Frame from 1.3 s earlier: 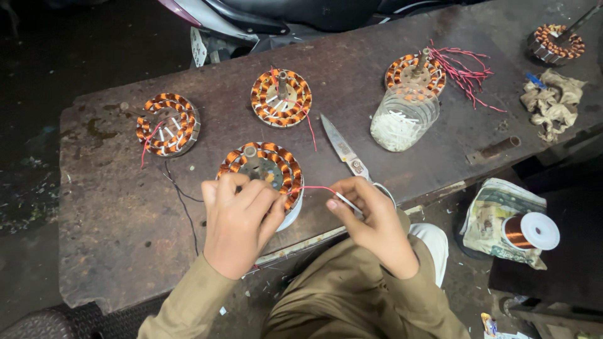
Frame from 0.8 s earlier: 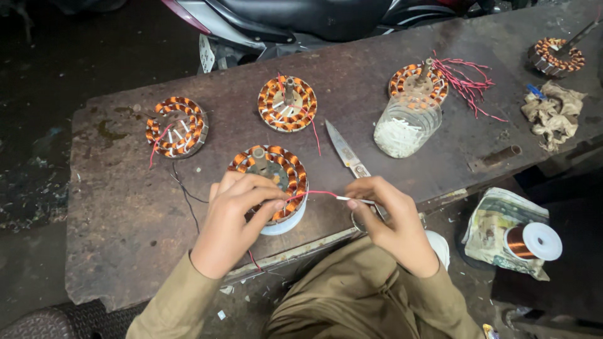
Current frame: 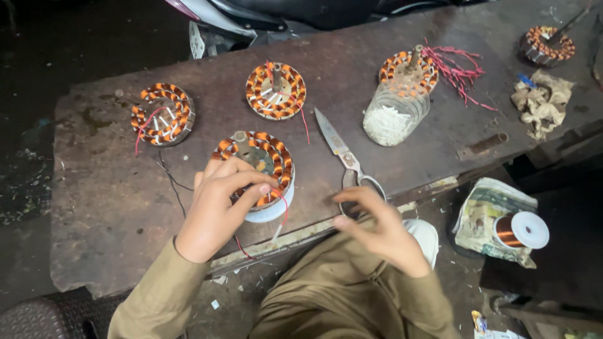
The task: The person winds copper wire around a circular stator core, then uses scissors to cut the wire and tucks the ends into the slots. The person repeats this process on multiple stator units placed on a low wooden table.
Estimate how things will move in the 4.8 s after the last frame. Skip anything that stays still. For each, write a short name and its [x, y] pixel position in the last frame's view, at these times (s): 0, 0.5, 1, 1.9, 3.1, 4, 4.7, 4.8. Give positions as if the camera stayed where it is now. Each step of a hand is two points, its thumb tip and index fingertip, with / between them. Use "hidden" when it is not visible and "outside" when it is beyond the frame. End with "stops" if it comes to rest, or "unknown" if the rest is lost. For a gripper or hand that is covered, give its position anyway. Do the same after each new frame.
white insulating sleeve: [277, 233] [302, 226] [300, 219] [306, 205] [302, 183] [289, 184] [288, 187] [287, 189]
red lead wire: [285, 207] [296, 207] [291, 200] [293, 192] [287, 189] [321, 176] [318, 183] [328, 187]
left hand: [266, 190]/[273, 184] [308, 233]/[301, 225] [295, 206]/[292, 199] [268, 196]/[274, 185] [278, 191]/[275, 188] [278, 195]/[275, 183] [275, 199]/[274, 180] [277, 201]/[270, 179]
right hand: [338, 224]/[337, 199] [304, 254]/[300, 228] [308, 227]/[311, 201] [303, 217]/[302, 204] [309, 187]/[309, 182] [298, 187]/[305, 180] [318, 198]/[323, 185] [346, 199]/[351, 189]

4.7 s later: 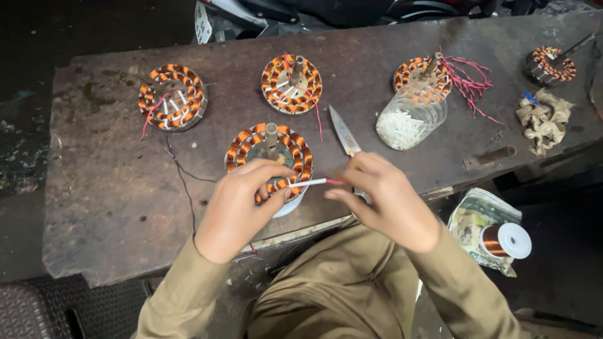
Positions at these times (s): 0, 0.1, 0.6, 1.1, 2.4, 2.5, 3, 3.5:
white insulating sleeve: [307, 183] [308, 186] [300, 184] [298, 189] [297, 184] [305, 178] [291, 178] [276, 197]
red lead wire: [334, 182] [345, 186] [328, 184] [316, 210] [314, 187] [316, 172] [288, 162] [277, 152]
left hand: [289, 194]/[288, 174] [292, 196]/[286, 173] [295, 213]/[283, 170] [287, 199]/[279, 168] [271, 178]/[276, 162] [272, 171]/[275, 158] [306, 190]/[283, 170] [275, 213]/[262, 193]
right hand: [334, 196]/[340, 184] [360, 200]/[367, 190] [352, 199]/[341, 180] [341, 229]/[327, 204] [329, 188]/[309, 170] [313, 166]/[300, 153] [282, 154]/[279, 160] [278, 164]/[277, 171]

